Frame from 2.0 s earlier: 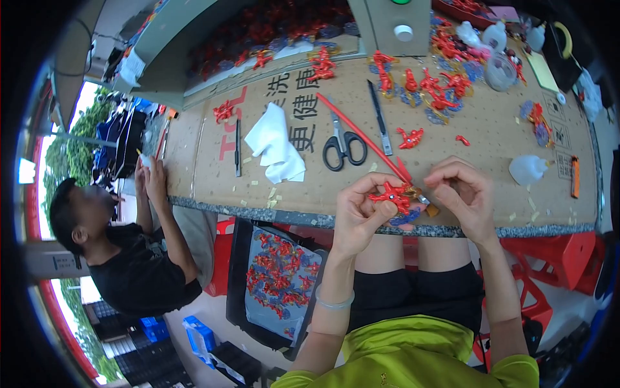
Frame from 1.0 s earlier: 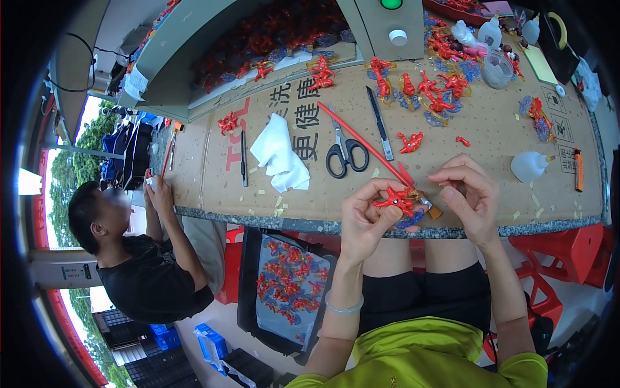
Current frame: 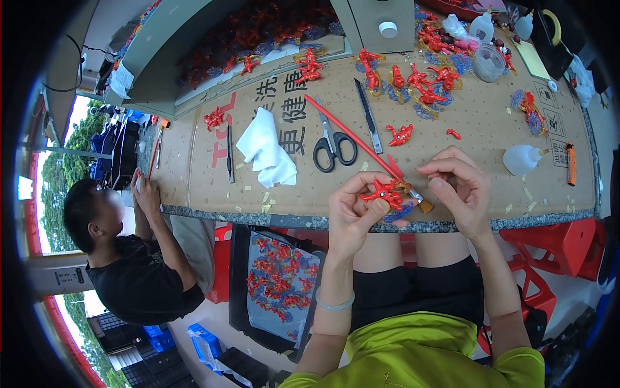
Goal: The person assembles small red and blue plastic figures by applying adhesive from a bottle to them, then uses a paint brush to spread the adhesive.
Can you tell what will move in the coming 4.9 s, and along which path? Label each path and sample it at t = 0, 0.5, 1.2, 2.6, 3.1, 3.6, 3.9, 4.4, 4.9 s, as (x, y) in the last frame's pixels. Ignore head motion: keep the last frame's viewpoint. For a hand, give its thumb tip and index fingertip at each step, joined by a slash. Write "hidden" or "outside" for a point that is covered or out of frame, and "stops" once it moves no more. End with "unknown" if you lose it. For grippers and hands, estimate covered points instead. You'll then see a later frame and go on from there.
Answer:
red and blue plastic figure: (387, 197) (389, 196) (375, 196) (394, 189) (392, 187) (403, 191) (408, 192) stops
left hand: (388, 198)/(390, 179) (389, 199)/(391, 179) (372, 196)/(375, 176) (395, 195)/(394, 174) (395, 194)/(396, 173) (404, 199)/(405, 182) (405, 199)/(408, 184) (406, 201)/(409, 186) (408, 206)/(412, 189)
right hand: (433, 182)/(425, 170) (432, 181)/(423, 170) (429, 183)/(421, 171) (422, 225)/(414, 213) (430, 238)/(419, 224) (471, 165)/(477, 169) (465, 174)/(471, 176) unknown

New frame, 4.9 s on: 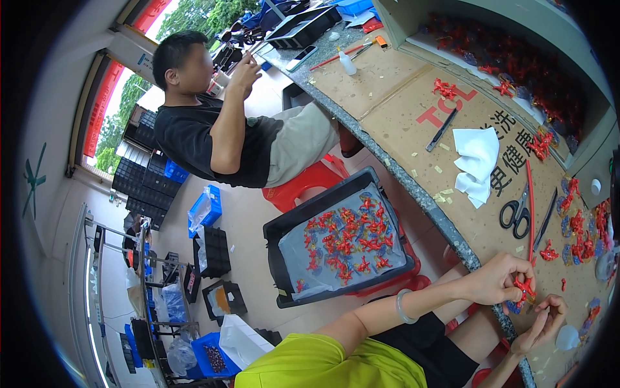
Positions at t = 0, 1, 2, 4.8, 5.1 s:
red and blue plastic figure: (522, 292) (522, 293) (526, 303) (538, 298) (533, 293)
right hand: (547, 312)/(554, 300) (534, 299)/(539, 297) (550, 311)/(552, 299) (545, 299)/(545, 293) (548, 297)/(546, 293)

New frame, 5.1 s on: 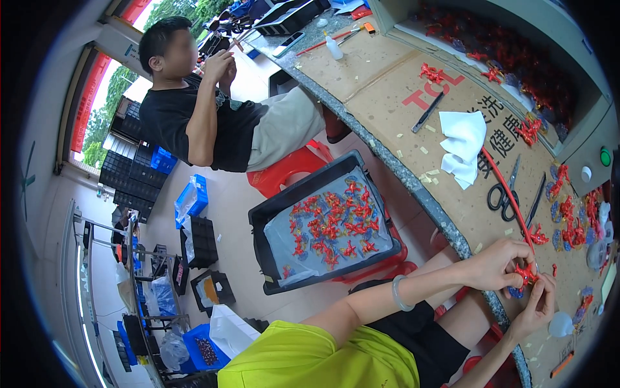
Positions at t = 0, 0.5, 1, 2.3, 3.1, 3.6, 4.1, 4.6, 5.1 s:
red and blue plastic figure: (525, 277) (527, 277) (526, 277) (525, 278) (525, 286) (517, 279) (519, 274) (524, 271) (518, 266)
left hand: (517, 284)/(528, 272) (519, 282)/(529, 273) (518, 283)/(528, 274) (517, 285)/(527, 274) (518, 287)/(530, 278) (511, 286)/(524, 269) (514, 280)/(528, 256) (517, 274)/(531, 243) (515, 268)/(523, 262)
right hand: (540, 283)/(538, 278) (542, 283)/(539, 279) (543, 282)/(539, 279) (540, 283)/(538, 280) (539, 288)/(537, 285) (533, 280)/(535, 278) (531, 279)/(534, 276) (527, 283)/(536, 277) (521, 282)/(531, 274)

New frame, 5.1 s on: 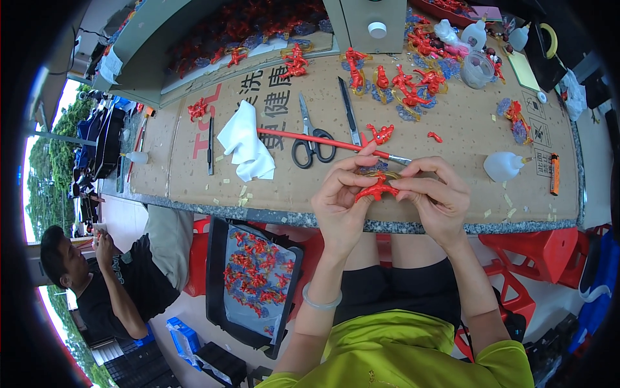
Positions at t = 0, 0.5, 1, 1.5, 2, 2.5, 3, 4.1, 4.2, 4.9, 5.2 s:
red and blue plastic figure: (378, 187) (374, 181) (389, 187) (374, 174) (375, 172) (386, 179) (376, 176) (375, 176) (376, 176) (380, 177) (387, 194)
white glue bottle with yellow nozzle: (503, 166) (503, 166) (503, 166) (503, 166) (500, 166) (457, 184) (457, 185) (449, 186) (450, 187) (501, 160) (501, 160)
left hand: (380, 189)/(376, 180) (375, 185)/(371, 183) (391, 199)/(379, 167) (386, 180)/(369, 146) (382, 178)/(370, 145) (391, 186)/(378, 146) (385, 182)/(374, 156) (385, 180)/(375, 156) (385, 180)/(375, 155) (384, 189)/(371, 149) (389, 203)/(385, 159)
right hand: (401, 191)/(398, 179) (399, 187)/(400, 163) (408, 176)/(402, 164) (449, 182)/(462, 165) (489, 168)/(507, 147) (444, 194)/(460, 165) (447, 194)/(455, 173) (435, 196)/(446, 175) (437, 196)/(448, 174) (524, 180)/(548, 166) (415, 197)/(411, 185)

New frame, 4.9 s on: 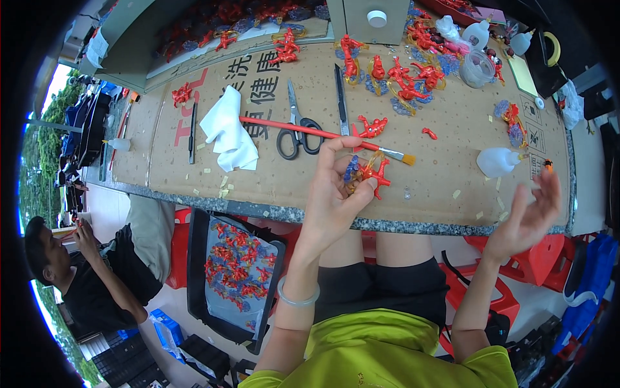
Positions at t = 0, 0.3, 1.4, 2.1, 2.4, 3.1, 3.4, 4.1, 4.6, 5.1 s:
red and blue plastic figure: (368, 173) (375, 191) (374, 188) (369, 187) (373, 186) (372, 187) (371, 187) (372, 187) (370, 187) (365, 168)
left hand: (372, 185)/(360, 143) (377, 201)/(374, 154) (378, 200)/(376, 156) (375, 201)/(375, 157) (377, 197)/(378, 154) (378, 197)/(379, 155) (377, 197)/(378, 156) (377, 198)/(379, 156) (375, 199)/(377, 157) (364, 169)/(374, 147)
right hand: (519, 184)/(545, 171) (405, 195)/(402, 182) (395, 194)/(397, 192) (393, 190)/(399, 194) (394, 191)/(400, 193) (394, 193)/(396, 191) (391, 192)/(399, 194) (395, 193)/(396, 190) (392, 192)/(396, 193) (399, 184)/(396, 144)

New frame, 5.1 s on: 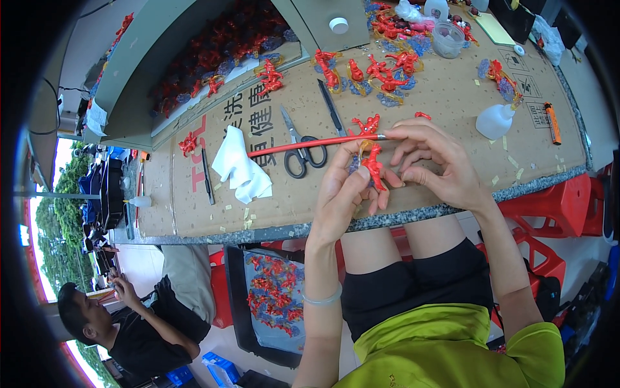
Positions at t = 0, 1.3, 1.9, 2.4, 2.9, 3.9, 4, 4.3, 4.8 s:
red and blue plastic figure: (370, 165) (387, 168) (393, 160) hidden hidden hidden hidden hidden hidden
left hand: (368, 166)/(373, 144) (382, 174)/(387, 169) (391, 183)/(389, 163) (277, 308)/(278, 289) (277, 220)/(272, 205) (253, 6)/(250, 4) (250, 8)/(247, 6) (242, 12)/(238, 5) (272, 4)/(277, 0)
right hand: (406, 171)/(390, 134) (411, 158)/(407, 154) (417, 149)/(414, 148) (437, 117)/(425, 118) (420, 138)/(416, 143) (415, 156)/(413, 155) stops

